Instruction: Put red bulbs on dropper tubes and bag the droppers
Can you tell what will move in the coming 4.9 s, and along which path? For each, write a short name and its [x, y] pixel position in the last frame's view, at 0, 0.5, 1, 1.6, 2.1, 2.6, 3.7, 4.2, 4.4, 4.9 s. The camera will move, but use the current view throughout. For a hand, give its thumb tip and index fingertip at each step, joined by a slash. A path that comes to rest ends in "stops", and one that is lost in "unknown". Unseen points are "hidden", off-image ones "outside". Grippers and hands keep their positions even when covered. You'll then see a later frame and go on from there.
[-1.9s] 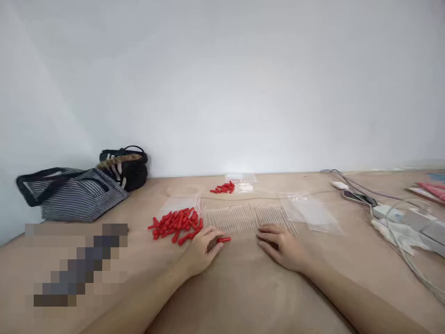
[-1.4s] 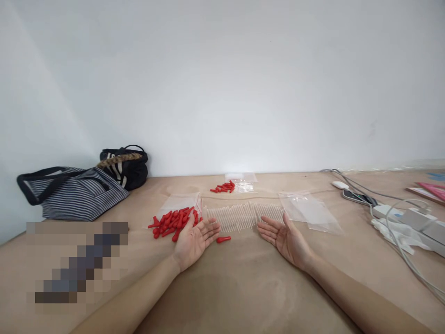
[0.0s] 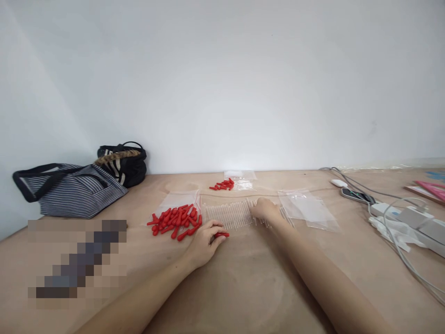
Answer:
clear glass dropper tube: [252, 212] [249, 222] [242, 231] [241, 237] stops
left hand: [223, 236]/[229, 236] [227, 234]/[229, 228] [230, 235]/[231, 231] [232, 236]/[234, 233] [232, 240]/[234, 237] [232, 242]/[234, 238] [233, 243]/[236, 237] [233, 247]/[234, 234] [233, 243]/[234, 240] [233, 239]/[231, 237]
right hand: [251, 208]/[255, 211] [257, 229]/[252, 228] [249, 235]/[243, 237] [246, 243]/[244, 249] [249, 243]/[244, 246] [249, 245]/[242, 245] [244, 240]/[240, 246] [243, 239]/[240, 246] [243, 240]/[239, 247] [246, 237]/[241, 239]

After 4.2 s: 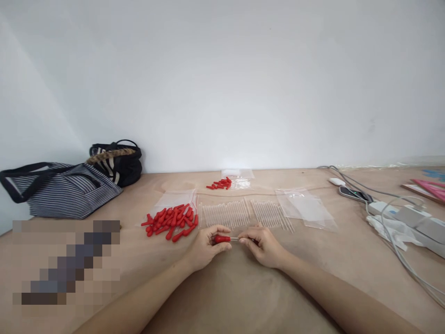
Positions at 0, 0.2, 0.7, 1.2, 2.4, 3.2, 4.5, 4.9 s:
red rubber bulb: [222, 239] [221, 239] [220, 236] [256, 194] [247, 199] stops
clear glass dropper tube: [238, 238] [238, 239] [238, 236] [266, 205] [252, 215] stops
clear glass dropper tube: hidden hidden hidden hidden [254, 217] [251, 234] [244, 235] [241, 237]
left hand: [231, 246]/[232, 234] [230, 243]/[232, 240] [230, 239]/[229, 236] [228, 242]/[225, 217] [192, 229]/[188, 230] [224, 241]/[226, 240] [229, 238]/[229, 237] [229, 238]/[233, 233]
right hand: [241, 238]/[237, 245] [241, 239]/[236, 246] [244, 237]/[238, 239] [266, 208]/[264, 214] [256, 216]/[259, 221] [265, 235]/[268, 241] [248, 235]/[250, 241] [246, 239]/[241, 244]

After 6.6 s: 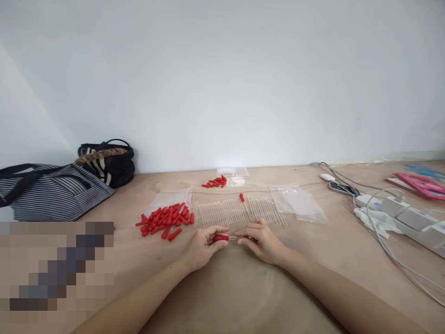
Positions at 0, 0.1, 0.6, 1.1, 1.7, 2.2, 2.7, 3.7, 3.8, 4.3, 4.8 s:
red rubber bulb: [221, 238] [220, 237] [247, 198] stops
clear glass dropper tube: [237, 238] [237, 237] [253, 208] [248, 212] stops
red rubber bulb: [175, 234] [175, 234] [173, 233] [172, 232] [205, 238] [223, 235] [220, 233] [219, 233] stops
clear glass dropper tube: hidden hidden hidden hidden hidden [250, 208] [256, 205] [241, 232] stops
left hand: [227, 243]/[230, 232] [227, 242]/[228, 231] [194, 231]/[194, 227] [180, 229]/[178, 230] [207, 236]/[207, 239] [224, 236]/[229, 236] [222, 235]/[225, 236] [221, 235]/[222, 234] [222, 235]/[223, 234] [225, 232]/[227, 229] [225, 233]/[227, 229]
right hand: [240, 240]/[236, 239] [243, 238]/[239, 239] [255, 209]/[256, 218] [252, 206]/[256, 213] [257, 215]/[259, 217] [255, 210]/[255, 211] [262, 209]/[263, 217] [245, 231]/[248, 234] [244, 231]/[247, 234] [241, 235]/[242, 239] [244, 233]/[243, 238]

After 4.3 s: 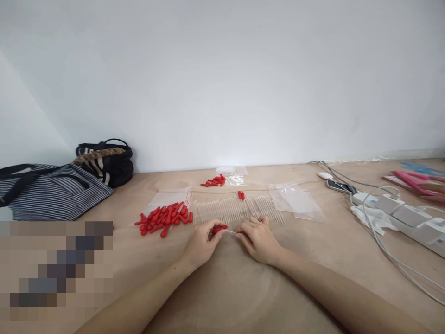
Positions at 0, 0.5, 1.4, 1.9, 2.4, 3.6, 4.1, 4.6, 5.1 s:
red rubber bulb: [220, 228] [218, 228] [219, 234] [220, 238] [219, 230] [247, 197] stops
clear glass dropper tube: [234, 233] [236, 230] [236, 234] [237, 236] [237, 233] [248, 211] stops
red rubber bulb: hidden hidden hidden hidden hidden [187, 219] [198, 216] [222, 242] [222, 241]
left hand: [223, 231]/[225, 228] [223, 231]/[225, 228] [227, 237]/[228, 234] [229, 241]/[230, 237] [227, 234]/[226, 225] [191, 218]/[187, 221] [196, 220]/[196, 220] [221, 247]/[222, 242] [221, 241]/[222, 243]
right hand: [240, 234]/[240, 237] [242, 231]/[242, 236] [243, 235]/[241, 240] [240, 237]/[238, 242] [245, 233]/[243, 237] [257, 208]/[259, 213] [254, 207]/[256, 210] [254, 208]/[254, 208] [258, 207]/[258, 210]

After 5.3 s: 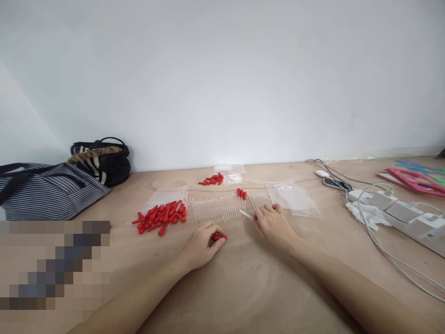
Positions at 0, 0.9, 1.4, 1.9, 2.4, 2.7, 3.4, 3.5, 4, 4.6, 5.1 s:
red rubber bulb: [220, 237] [220, 231] [220, 227] [220, 233] [221, 236] [221, 237] [222, 234] [225, 226] [247, 195] stops
clear glass dropper tube: [248, 216] [240, 226] [237, 229] [236, 232] [236, 234] [237, 235] [237, 235] [240, 231] [250, 205] [249, 210] [249, 210]
left hand: [221, 239]/[223, 240] [225, 234]/[225, 233] [226, 231]/[225, 228] [227, 236]/[227, 235] [227, 239]/[228, 238] [228, 240]/[229, 239] [226, 238]/[226, 232] [220, 234]/[220, 223] [185, 218]/[176, 217] [183, 217]/[182, 218] [221, 248]/[223, 252]
right hand: [256, 219]/[257, 222] [250, 229]/[247, 232] [244, 236]/[237, 237] [246, 238]/[238, 239] [246, 237]/[239, 239] [242, 237]/[236, 240] [240, 236]/[241, 238] [243, 232]/[246, 236] [251, 204]/[253, 209] stops

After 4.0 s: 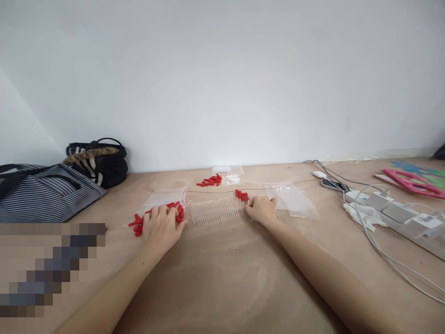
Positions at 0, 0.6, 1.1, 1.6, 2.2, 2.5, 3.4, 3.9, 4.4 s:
red rubber bulb: hidden hidden [224, 242] [221, 242] [219, 240] [216, 240] [217, 235] [217, 236] [220, 241]
clear glass dropper tube: hidden hidden hidden hidden [253, 209] [244, 236] [235, 231] [235, 237] [235, 240]
left hand: [183, 220]/[174, 219] [181, 219]/[180, 219] [219, 250]/[222, 254] [226, 245]/[225, 240] [223, 239]/[224, 241] [220, 240]/[222, 241] [221, 236]/[221, 233] [223, 237]/[225, 237] [225, 244]/[229, 242]
right hand: [250, 205]/[252, 210] [254, 206]/[255, 209] [253, 206]/[252, 208] [256, 203]/[255, 207] [253, 208]/[256, 213] [253, 236]/[258, 235] [241, 233]/[236, 234] [240, 240]/[236, 241] [246, 241]/[239, 245]

